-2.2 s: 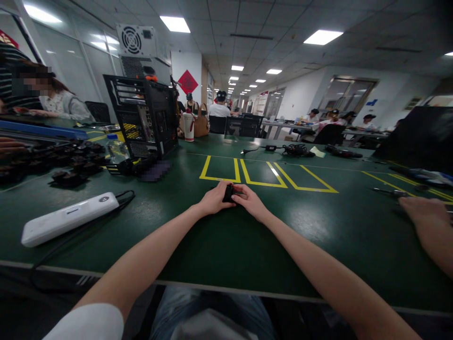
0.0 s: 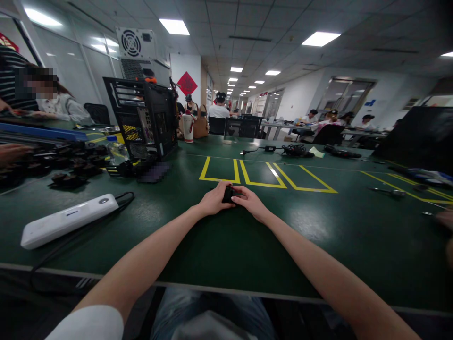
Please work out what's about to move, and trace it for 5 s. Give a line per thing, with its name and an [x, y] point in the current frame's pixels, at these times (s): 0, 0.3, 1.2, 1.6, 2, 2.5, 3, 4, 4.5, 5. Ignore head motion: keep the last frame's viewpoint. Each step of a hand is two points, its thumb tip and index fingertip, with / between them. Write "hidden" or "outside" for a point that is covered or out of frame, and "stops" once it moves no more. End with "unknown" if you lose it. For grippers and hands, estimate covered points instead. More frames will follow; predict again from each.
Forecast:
small black plastic part: [228, 195] [228, 194] [227, 195] [228, 195] [227, 194] [228, 195] [229, 194] [228, 200] [178, 284] [127, 256]
left hand: [234, 205]/[232, 186] [234, 206]/[232, 186] [234, 205]/[232, 186] [234, 205]/[231, 185] [234, 205]/[232, 185] [234, 205]/[232, 185] [233, 205]/[232, 185] [231, 209]/[227, 190] [163, 306]/[187, 262] unknown
right hand: [233, 199]/[232, 189] [234, 198]/[233, 190] [234, 200]/[234, 191] [233, 198]/[233, 189] [233, 200]/[232, 189] [234, 199]/[232, 190] [233, 201]/[234, 191] [238, 206]/[237, 194] [199, 314]/[196, 257] outside/[170, 268]

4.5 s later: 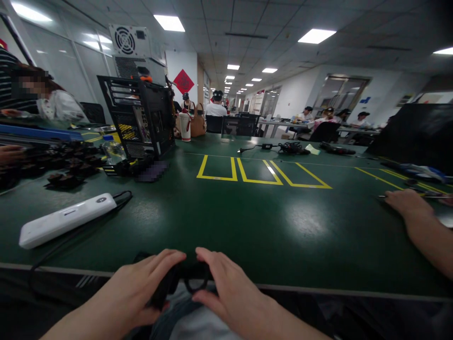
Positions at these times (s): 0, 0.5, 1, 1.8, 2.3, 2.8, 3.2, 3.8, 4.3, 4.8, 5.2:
small black plastic part: [177, 277] [126, 252] [89, 234] [228, 187] [225, 191] stops
right hand: [197, 304]/[194, 251] outside/[168, 262] [281, 219]/[280, 210] [231, 184]/[230, 183] [231, 193]/[231, 186] stops

